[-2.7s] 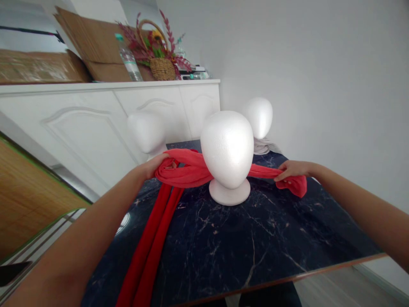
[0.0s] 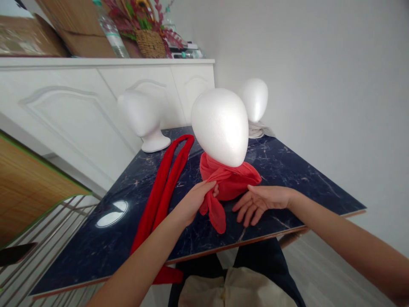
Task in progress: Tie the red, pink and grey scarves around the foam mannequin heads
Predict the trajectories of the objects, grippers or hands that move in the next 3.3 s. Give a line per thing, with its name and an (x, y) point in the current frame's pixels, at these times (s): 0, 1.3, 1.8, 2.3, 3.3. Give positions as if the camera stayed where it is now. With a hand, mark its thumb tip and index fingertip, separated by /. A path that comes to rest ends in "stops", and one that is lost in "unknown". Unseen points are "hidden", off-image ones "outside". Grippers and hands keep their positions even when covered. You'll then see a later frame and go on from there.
pink scarf: (225, 182) (229, 185) (232, 181) (275, 152) (279, 147)
white foam mannequin head: (220, 131) (220, 131) (227, 130) (268, 109) (274, 108)
left hand: (219, 182)/(216, 195) (221, 204)/(214, 205) (228, 169)/(216, 141) (266, 142)/(246, 123) (269, 144)/(250, 129)
right hand: (245, 183)/(238, 212) (238, 180)/(235, 189) (239, 168)/(240, 157) (276, 135)/(271, 134) (286, 160)/(281, 145)

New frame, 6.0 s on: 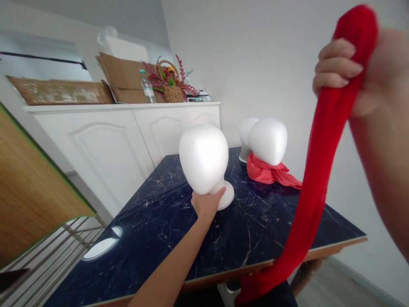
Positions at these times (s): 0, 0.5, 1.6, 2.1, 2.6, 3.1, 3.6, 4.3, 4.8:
red scarf: (318, 166) (272, 190) (217, 184) (240, 95) (242, 168) (238, 180) (236, 194) (223, 213) (221, 208)
left hand: (222, 189)/(203, 184) (225, 194)/(200, 187) (207, 91)/(219, 118) unknown
right hand: (341, 50)/(354, 66) (279, 97)/(293, 98) (224, 238)/(210, 223) (262, 114)/(276, 117) (235, 158)/(236, 156) (254, 189)/(257, 189) (234, 200)/(238, 205) (217, 210)/(218, 207) (237, 200)/(234, 200)

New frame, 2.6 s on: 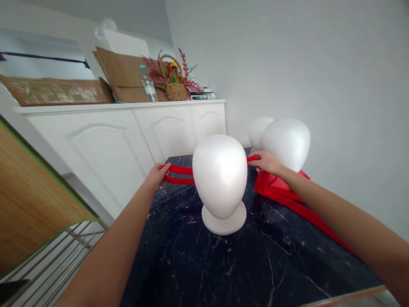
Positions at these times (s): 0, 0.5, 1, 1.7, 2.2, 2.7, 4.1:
red scarf: (261, 181) (255, 194) (253, 212) (237, 235) (235, 229) (227, 234) (234, 245)
left hand: (174, 166)/(170, 170) (154, 197)/(142, 210) (200, 232)/(207, 214) (227, 230)/(227, 228) (218, 226)/(220, 228) (194, 248)/(206, 243) outside
right hand: (248, 164)/(248, 162) (271, 202)/(274, 201) (250, 219)/(254, 223) (230, 233)/(231, 226) (251, 215)/(247, 214) (250, 211)/(248, 211) (250, 220)/(247, 211)

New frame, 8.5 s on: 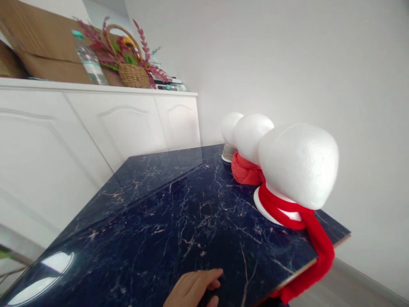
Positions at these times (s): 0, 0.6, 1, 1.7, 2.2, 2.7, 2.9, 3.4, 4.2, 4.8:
red scarf: (303, 217) (303, 217) (303, 217) (295, 218) (261, 212) (212, 209) (212, 207) (213, 210) (192, 222) (184, 203)
white foam mannequin head: (297, 169) (297, 169) (297, 169) (291, 167) (253, 145) (187, 160) stops

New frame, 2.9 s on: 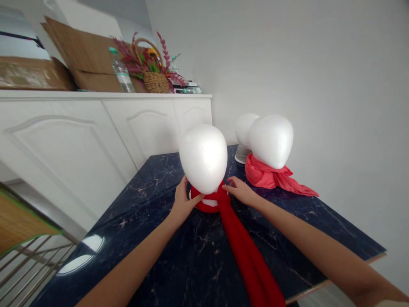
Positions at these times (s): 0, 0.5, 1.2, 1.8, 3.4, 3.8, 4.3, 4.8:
red scarf: (224, 207) (225, 210) (205, 219) (197, 201) (228, 206) (224, 207) (219, 213) (216, 210)
white foam mannequin head: (204, 161) (204, 161) (204, 161) (204, 161) (205, 160) (123, 149) (131, 156) (128, 156)
left hand: (201, 194)/(191, 180) (216, 210)/(221, 196) (192, 221)/(197, 224) (157, 212)/(164, 214) (211, 192)/(203, 170) (146, 174)/(142, 163) (144, 178)/(141, 170) (133, 198)/(125, 197)
right hand: (221, 187)/(224, 183) (222, 192)/(226, 195) (219, 166)/(221, 168) (231, 166)/(228, 165) (222, 170)/(215, 175) (228, 181)/(220, 188) (221, 205)/(215, 208) (221, 213)/(212, 201)

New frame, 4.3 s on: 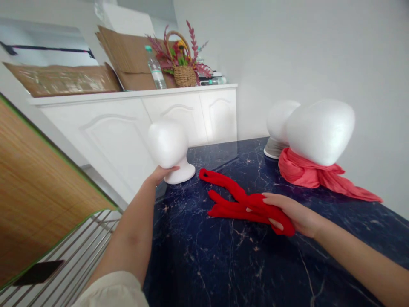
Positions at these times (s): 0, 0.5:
left hand: (181, 168)/(177, 161) (173, 186)/(166, 184)
right hand: (261, 201)/(253, 202) (263, 209)/(251, 196)

